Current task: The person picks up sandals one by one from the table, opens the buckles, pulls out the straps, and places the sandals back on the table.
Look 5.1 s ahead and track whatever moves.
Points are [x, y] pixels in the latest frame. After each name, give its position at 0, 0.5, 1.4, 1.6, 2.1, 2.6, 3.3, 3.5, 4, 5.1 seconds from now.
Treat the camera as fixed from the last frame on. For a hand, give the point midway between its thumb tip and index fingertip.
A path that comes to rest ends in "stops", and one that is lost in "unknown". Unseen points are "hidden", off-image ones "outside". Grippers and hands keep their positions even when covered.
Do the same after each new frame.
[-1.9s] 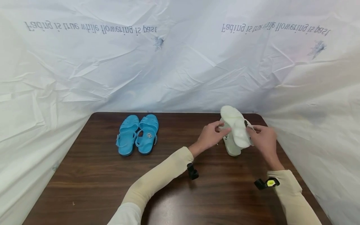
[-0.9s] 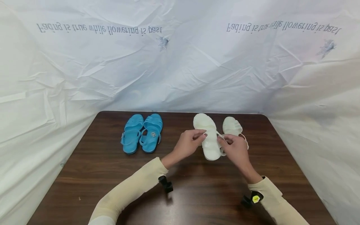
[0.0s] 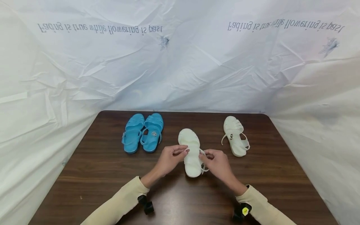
white sandal: [191, 152] [186, 160] [186, 161] stops
left hand: [189, 151] [185, 158] [189, 159] [197, 161] [200, 166] [193, 171] stops
right hand: [201, 156] [195, 165] [195, 166] [196, 166] [196, 173] stops

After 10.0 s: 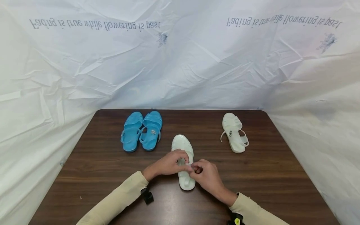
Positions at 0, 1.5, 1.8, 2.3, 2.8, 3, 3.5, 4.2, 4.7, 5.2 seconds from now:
left hand: [191, 169] [192, 160] [191, 160] [190, 160] [189, 161] [189, 161] [190, 166] [183, 160] [190, 164] [188, 167]

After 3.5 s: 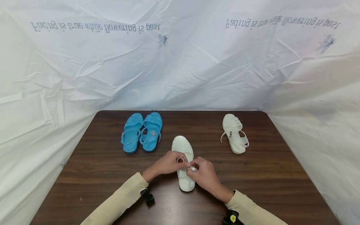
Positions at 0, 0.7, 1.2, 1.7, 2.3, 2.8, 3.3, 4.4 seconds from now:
left hand: [190, 167] [183, 161] [190, 165] [188, 168] [187, 167] [187, 167] [191, 170] [190, 171]

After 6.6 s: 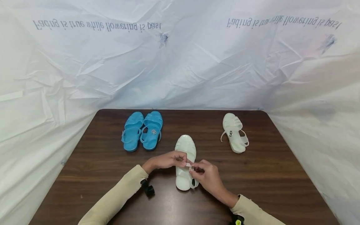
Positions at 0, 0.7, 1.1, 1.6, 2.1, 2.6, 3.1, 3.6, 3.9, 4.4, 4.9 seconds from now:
white sandal: [184, 162] [185, 162] [185, 162] [185, 162] [185, 163] [185, 163] [185, 162] [186, 162] [188, 159] [196, 148] [211, 137]
left hand: [185, 168] [190, 165] [191, 157] [185, 154] [186, 157] [180, 160] [182, 167] [183, 170] [186, 168] [195, 157] [210, 146]
right hand: [191, 171] [195, 163] [202, 165] [209, 171] [204, 169] [194, 164] [194, 169] [193, 169] [197, 166] [205, 155] [223, 144]

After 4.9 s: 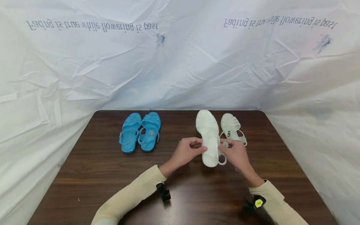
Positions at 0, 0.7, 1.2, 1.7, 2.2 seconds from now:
white sandal: [209, 137] [234, 125] [250, 122] [257, 128] [253, 132]
left hand: [208, 146] [231, 132] [245, 133] [242, 140] [234, 149]
right hand: [221, 144] [247, 128] [264, 126] [271, 132] [266, 135]

